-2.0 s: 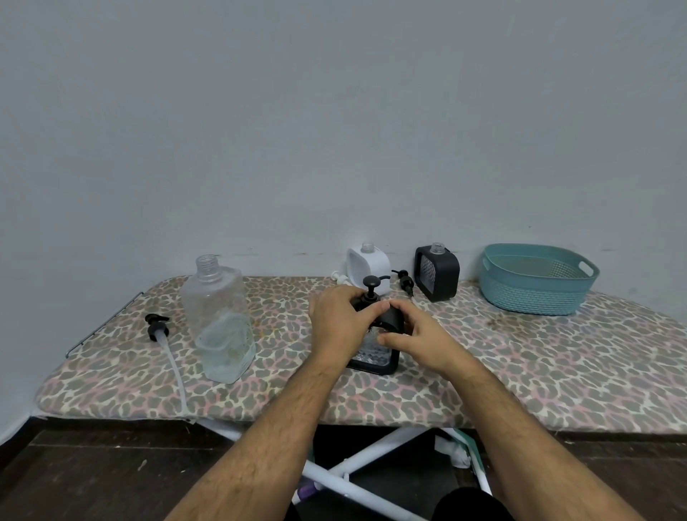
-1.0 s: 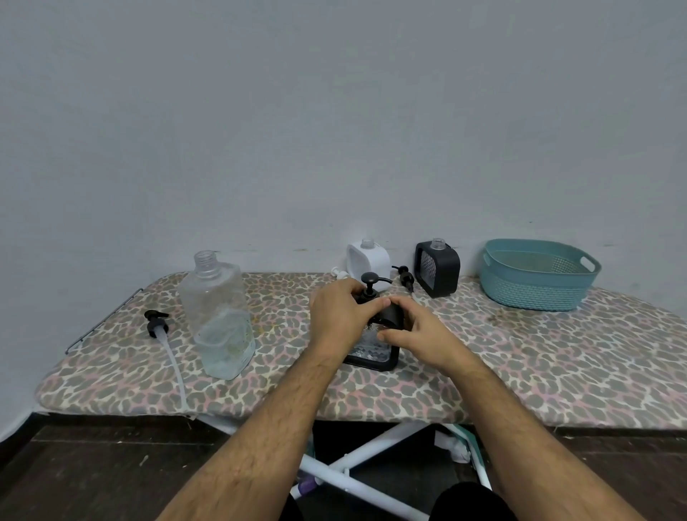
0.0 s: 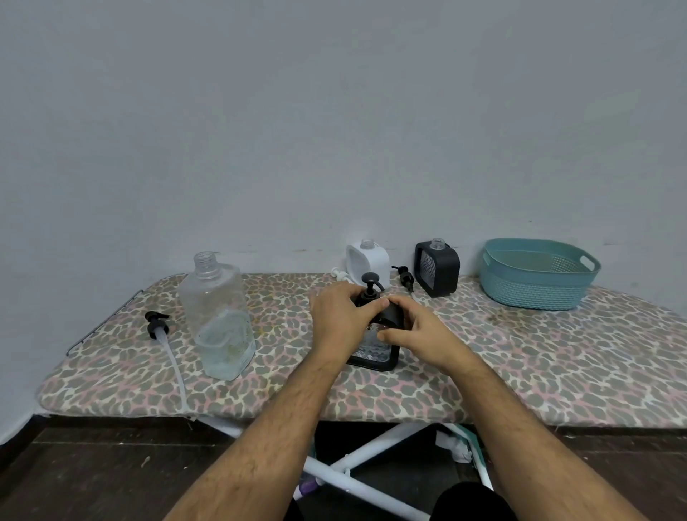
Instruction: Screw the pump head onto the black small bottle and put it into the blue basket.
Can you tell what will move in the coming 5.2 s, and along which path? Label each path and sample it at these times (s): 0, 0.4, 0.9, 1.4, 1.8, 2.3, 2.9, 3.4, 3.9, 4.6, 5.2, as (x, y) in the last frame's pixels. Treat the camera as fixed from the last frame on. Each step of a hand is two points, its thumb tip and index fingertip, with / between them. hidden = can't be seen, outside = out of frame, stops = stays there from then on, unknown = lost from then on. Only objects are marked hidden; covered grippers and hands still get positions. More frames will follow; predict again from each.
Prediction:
black square soap bottle: (375, 338) (369, 337) (369, 336) (368, 335) (377, 333) (465, 310) (565, 240) (572, 241) (568, 254) (565, 264) (561, 261)
black pump head: (370, 285) (370, 285) (371, 284) (372, 287) (381, 287) (474, 261) (580, 194) (578, 203) (567, 227) (570, 239) (570, 237)
left hand: (391, 295)/(376, 297) (379, 307)/(381, 296) (378, 306)/(380, 296) (360, 317)/(349, 298) (367, 322)/(353, 299) (454, 293)/(444, 271) (546, 230)/(532, 220) (560, 217)/(561, 231) (573, 247)/(566, 252) (571, 258)/(564, 257) (557, 240)/(545, 230)
right hand: (378, 335)/(375, 303) (380, 336)/(375, 303) (379, 338)/(374, 303) (380, 337)/(379, 298) (392, 341)/(393, 299) (488, 317)/(486, 282) (573, 243)/(590, 225) (571, 241)/(591, 229) (556, 263)/(584, 255) (570, 265)/(570, 260) (598, 255)/(593, 249)

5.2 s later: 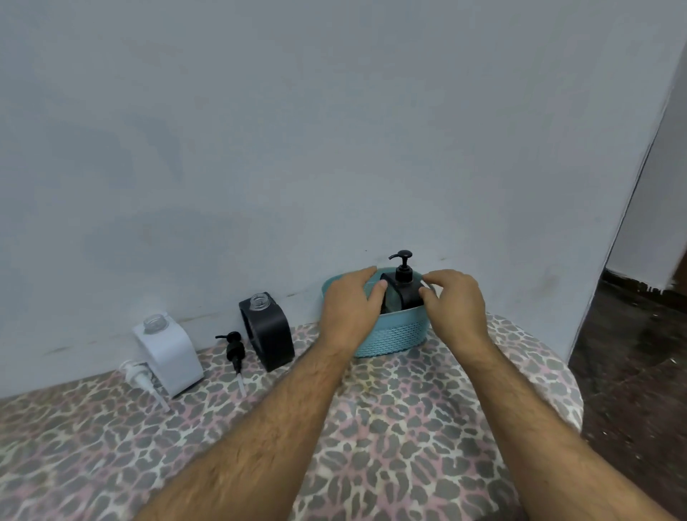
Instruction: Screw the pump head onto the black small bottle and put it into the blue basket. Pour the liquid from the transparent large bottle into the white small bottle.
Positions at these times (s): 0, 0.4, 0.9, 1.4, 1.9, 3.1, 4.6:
white square soap bottle: (169, 354) (169, 354) (169, 354) (169, 354) (169, 354) (114, 485) (96, 507)
left hand: (382, 278)/(372, 265) (276, 392)/(262, 357) outside outside (91, 392)/(79, 371) (50, 506)/(47, 455) outside
right hand: (426, 286)/(422, 279) (322, 350)/(330, 338) outside/(74, 516) outside (136, 389)/(174, 346) (101, 512)/(152, 436) outside/(136, 464)

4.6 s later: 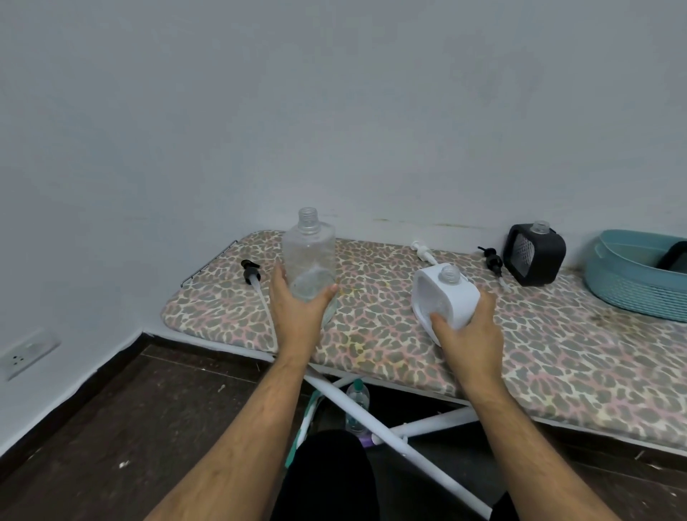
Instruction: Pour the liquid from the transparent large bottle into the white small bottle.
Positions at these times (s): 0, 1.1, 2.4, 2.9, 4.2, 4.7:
white square soap bottle: (444, 303) (469, 301) stops
large transparent bottle: (309, 263) (402, 277) (409, 268) stops
left hand: (341, 285)/(285, 260) (382, 298)/(380, 260) (374, 287)/(390, 249) (368, 281)/(391, 245) stops
right hand: (435, 313)/(471, 291) (460, 318)/(494, 299) (461, 321)/(499, 297) stops

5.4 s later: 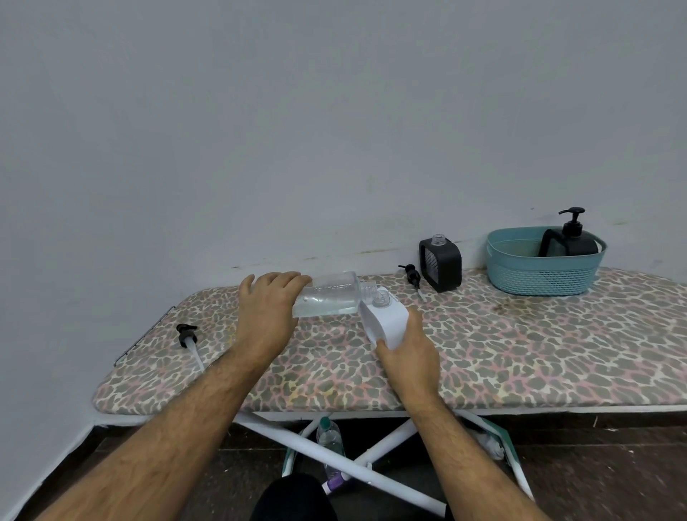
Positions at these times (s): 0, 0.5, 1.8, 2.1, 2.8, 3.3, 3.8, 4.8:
large transparent bottle: (325, 295) (326, 296) (326, 295) (326, 294) (326, 295) (328, 303) (275, 292) (229, 317)
left hand: (288, 319)/(304, 280) (287, 318)/(305, 279) (291, 317)/(306, 277) (288, 316)/(305, 277) (285, 315)/(305, 278) (302, 329)/(305, 289) (287, 320)/(259, 299) (258, 347)/(206, 333)

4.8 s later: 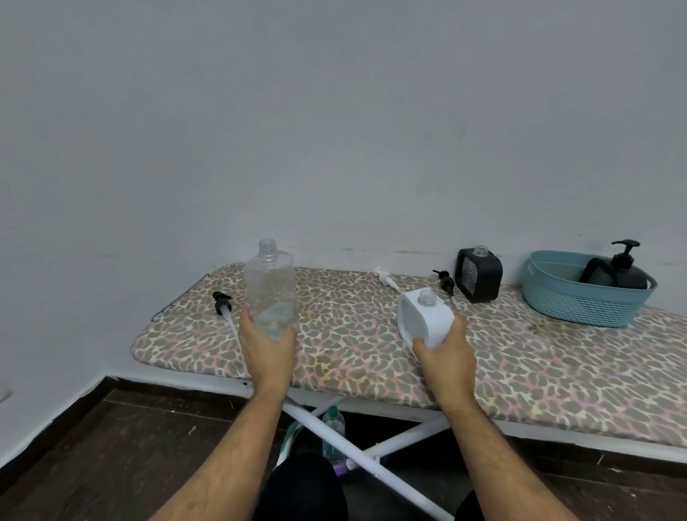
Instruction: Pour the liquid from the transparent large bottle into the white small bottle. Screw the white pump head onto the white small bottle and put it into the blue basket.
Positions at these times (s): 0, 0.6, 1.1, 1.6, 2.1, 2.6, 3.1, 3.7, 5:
white square soap bottle: (424, 319) (425, 322) (419, 324) (373, 323) (344, 315) (345, 314) (345, 313) (357, 321) (356, 324)
white pump head: (384, 277) (384, 277) (384, 277) (384, 277) (384, 277) (383, 275) (380, 273) (397, 269) (357, 280)
left hand: (297, 325)/(250, 303) (327, 345)/(293, 322) (361, 340)/(343, 313) (365, 334)/(351, 302) (340, 325)/(321, 302) (343, 327)/(325, 301) (344, 327)/(326, 303) (352, 336)/(334, 305) (353, 338)/(340, 308)
right hand: (418, 338)/(447, 319) (417, 346)/(447, 321) (427, 344)/(448, 315) (388, 339)/(397, 308) (395, 322)/(396, 304) (385, 281)/(389, 273) (381, 278)/(388, 278) (391, 272)/(400, 278) (350, 295)/(356, 286)

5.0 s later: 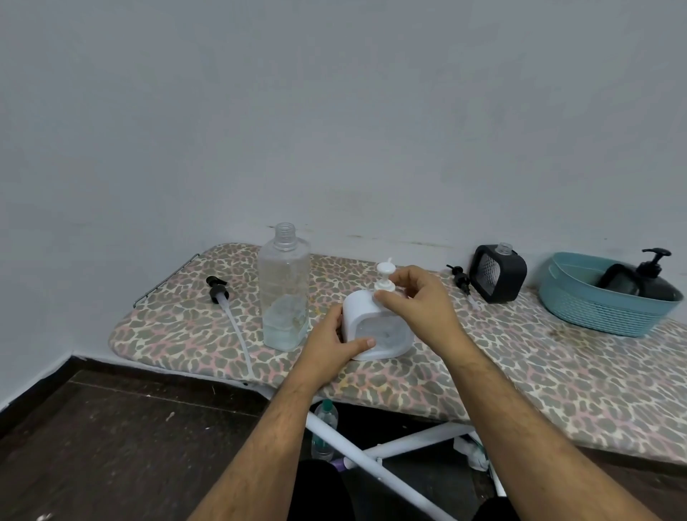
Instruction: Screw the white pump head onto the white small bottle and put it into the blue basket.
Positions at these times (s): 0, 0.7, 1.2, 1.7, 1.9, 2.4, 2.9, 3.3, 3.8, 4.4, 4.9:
right hand: (376, 293)/(384, 284) (386, 293)/(400, 244) (383, 294)/(392, 248) (374, 299)/(392, 247) (375, 298)/(397, 246) (379, 297)/(387, 254) (378, 301)/(384, 260) (380, 302)/(382, 257) (374, 296)/(393, 267) (372, 294)/(394, 272) (404, 303)/(408, 287)

